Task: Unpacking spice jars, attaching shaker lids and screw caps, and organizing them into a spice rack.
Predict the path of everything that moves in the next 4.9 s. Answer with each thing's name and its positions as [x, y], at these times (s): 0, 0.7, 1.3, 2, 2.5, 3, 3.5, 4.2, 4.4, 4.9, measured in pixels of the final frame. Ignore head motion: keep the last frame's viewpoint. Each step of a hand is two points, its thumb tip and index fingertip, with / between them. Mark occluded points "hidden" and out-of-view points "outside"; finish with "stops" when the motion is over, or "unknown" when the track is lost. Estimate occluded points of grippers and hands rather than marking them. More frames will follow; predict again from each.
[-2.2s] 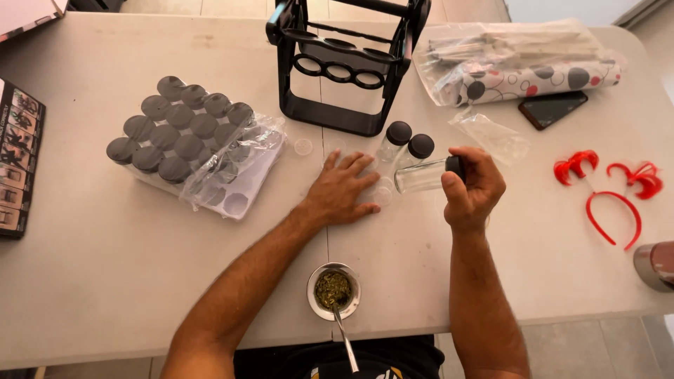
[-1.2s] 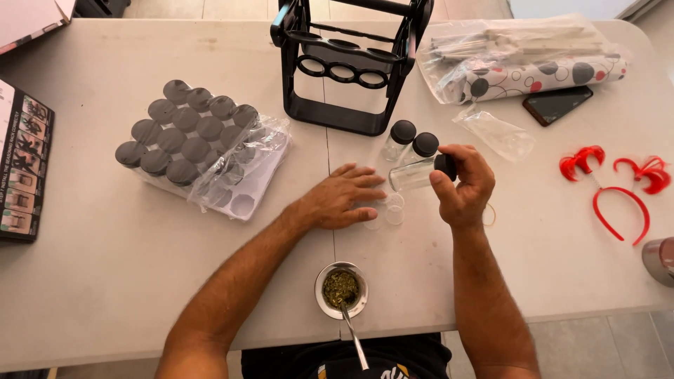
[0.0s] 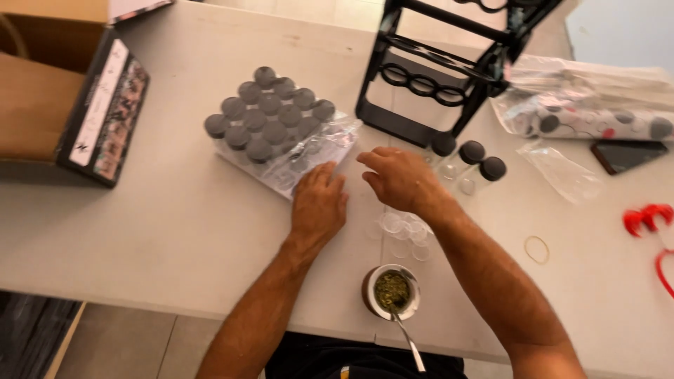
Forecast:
glass spice jar: [285, 148] [285, 148] [294, 151] [296, 152] [356, 163] [397, 202] [388, 208] [394, 212] [388, 210] [385, 207]
black screw cap: [284, 142] [284, 142] [291, 146] [294, 144] [345, 153] [422, 197] [423, 192] [433, 185] [451, 179] [463, 182]
left hand: [346, 196]/[343, 178] [349, 207]/[336, 185] [351, 211]/[334, 191] [352, 208]/[334, 186] [351, 210]/[332, 177] [412, 223]/[407, 186] [391, 211]/[392, 195] [392, 217]/[396, 201] [394, 214]/[391, 192] [392, 214]/[388, 191]
right hand: [364, 176]/[360, 160] [286, 165]/[296, 141] [287, 161]/[289, 140] [288, 159]/[286, 149] [335, 160]/[335, 143] [404, 204]/[413, 186] [403, 218]/[406, 185] [409, 218]/[405, 203] [423, 207]/[426, 192] [438, 202]/[444, 195]

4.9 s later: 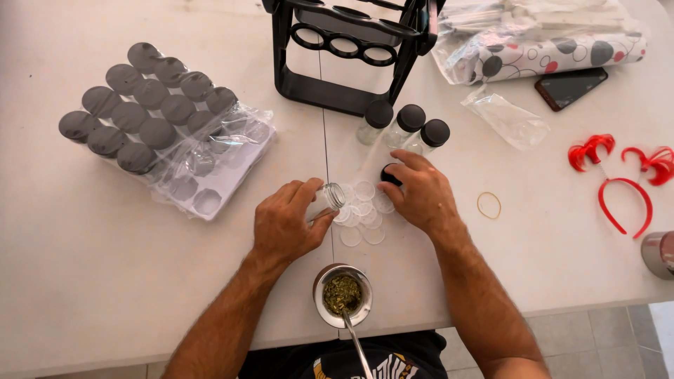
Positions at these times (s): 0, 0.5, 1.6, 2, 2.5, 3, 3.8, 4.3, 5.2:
glass spice jar: [323, 201] [327, 203] [332, 212] [330, 207] [334, 198] [336, 204] [323, 195] [329, 200] [338, 205]
black screw cap: [392, 175] [394, 182] [394, 182] [394, 182] [394, 182] [394, 182] [394, 182] [397, 191] [373, 182]
clear plastic shaker lid: [384, 202] [385, 200] [360, 197] [349, 197] [346, 181] [350, 187] [337, 176] [345, 183] [355, 190]
left hand: [331, 209]/[322, 184] [332, 211]/[324, 185] [347, 221]/[336, 193] [347, 218]/[331, 191] [339, 209]/[340, 185] [352, 215]/[350, 184] [338, 214]/[324, 177] [344, 219]/[332, 180] [350, 226]/[341, 184]
right hand: [381, 182]/[387, 173] [385, 214]/[383, 190] [357, 210]/[363, 183] [351, 211]/[353, 194] [319, 242]/[348, 172] [325, 223]/[345, 179] [386, 192]/[401, 159] [385, 198]/[389, 173] [384, 190]/[388, 170]

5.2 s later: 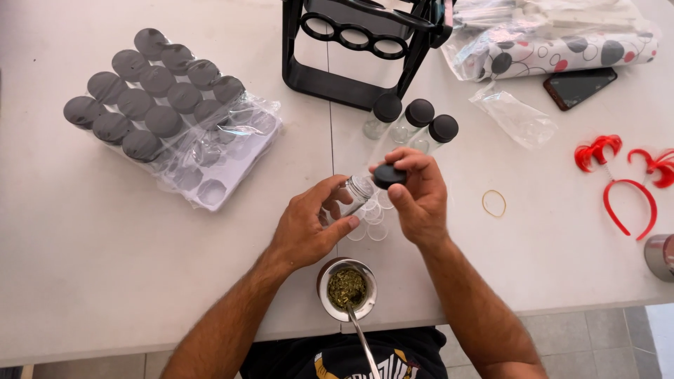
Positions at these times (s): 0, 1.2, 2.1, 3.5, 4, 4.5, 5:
glass spice jar: [347, 199] [346, 206] [347, 218] [350, 116] stops
black screw cap: [389, 176] [367, 197] [374, 210] [357, 104] stops
left hand: [357, 221]/[349, 179] [355, 223]/[351, 185] [360, 236]/[361, 201] [370, 136]/[349, 96] [272, 179]/[230, 139] [269, 161]/[228, 124] [238, 135]/[218, 116]
right hand: [393, 186]/[397, 166] [372, 215]/[364, 182] [365, 228]/[365, 197] [415, 184]/[427, 162] [390, 193]/[398, 176] stops

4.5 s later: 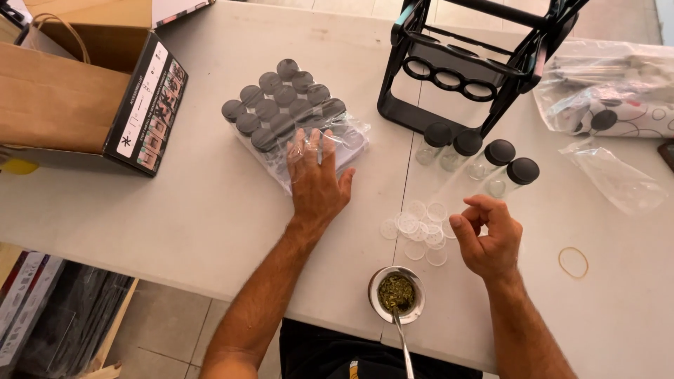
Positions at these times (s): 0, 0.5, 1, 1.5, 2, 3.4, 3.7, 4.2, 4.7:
glass spice jar: [311, 126] [315, 135] [320, 140] [331, 167] [412, 210] [418, 219] [419, 220] [420, 215] [414, 208]
black screw cap: [311, 120] [318, 128] [320, 131] [336, 155] [417, 199] [421, 209] [423, 211] [443, 209] [439, 201]
left hand: [353, 169]/[330, 132] [332, 145]/[322, 127] [335, 137]/[311, 123] [347, 159]/[335, 162] [421, 218]/[403, 187] [415, 225]/[410, 192] [414, 229]/[412, 195] [425, 227]/[426, 197] [427, 228]/[420, 196]
right hand: [455, 213]/[468, 203] [457, 211]/[469, 201] [452, 212]/[464, 202] [449, 212]/[460, 204] [410, 221]/[437, 183] [406, 223]/[430, 188] [407, 225]/[432, 188] [418, 220]/[438, 187] [434, 219]/[433, 194]

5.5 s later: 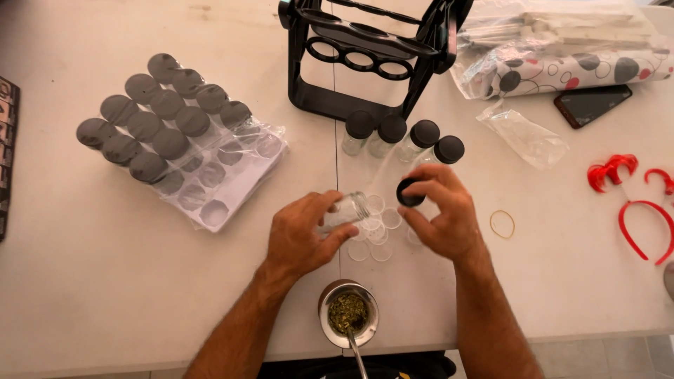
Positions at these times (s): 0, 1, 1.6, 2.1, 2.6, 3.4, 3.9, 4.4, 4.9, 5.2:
glass spice jar: [343, 212] [341, 210] [353, 219] [354, 214] [360, 214] [350, 211] [360, 218] [358, 221] stops
black screw cap: [411, 192] [408, 188] [408, 188] [408, 188] [408, 188] [408, 188] [408, 190] [390, 211] [407, 204] [390, 208]
clear plastic shaker lid: [391, 218] [394, 219] [389, 202] [372, 200] [373, 196] [366, 194] [382, 211] [384, 217] [386, 223] hidden
left hand: [358, 226]/[342, 196] [355, 225]/[338, 194] [367, 239]/[351, 203] [364, 238]/[351, 205] [358, 226]/[368, 205] [361, 232]/[347, 193] [370, 239]/[361, 196] [368, 241]/[361, 199] [358, 231]/[363, 211] [372, 242]/[362, 203]
right hand: [397, 206]/[405, 195] [385, 231]/[389, 206] [392, 212]/[389, 189] [374, 223]/[376, 193] [334, 251]/[374, 188] [412, 196]/[418, 169] [402, 202]/[407, 172] [388, 229]/[394, 194] [415, 208]/[402, 198] [390, 221]/[379, 192]

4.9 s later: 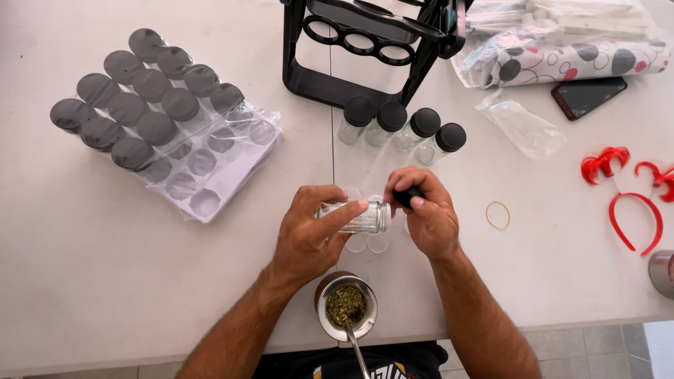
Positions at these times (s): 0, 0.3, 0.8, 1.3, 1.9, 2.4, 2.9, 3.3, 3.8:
glass spice jar: [355, 217] [357, 216] [350, 220] [351, 217] [352, 223] [319, 186] [325, 125] stops
black screw cap: [406, 196] [390, 201] [379, 209] [383, 210] [385, 215] [328, 166] [329, 112] stops
left hand: [356, 224]/[362, 203] [370, 235]/[360, 195] [363, 232]/[352, 198] [365, 237]/[356, 196] [367, 240]/[358, 202] [342, 199]/[319, 164] [345, 142]/[322, 101] [328, 171]/[312, 141] [278, 154]/[219, 109]
right hand: [414, 200]/[400, 190] [390, 214]/[378, 183] [382, 225]/[376, 191] [376, 228]/[369, 188] [382, 230]/[370, 198] [393, 221]/[396, 167] [400, 218]/[402, 176] [390, 223]/[389, 187] [385, 225]/[382, 198]

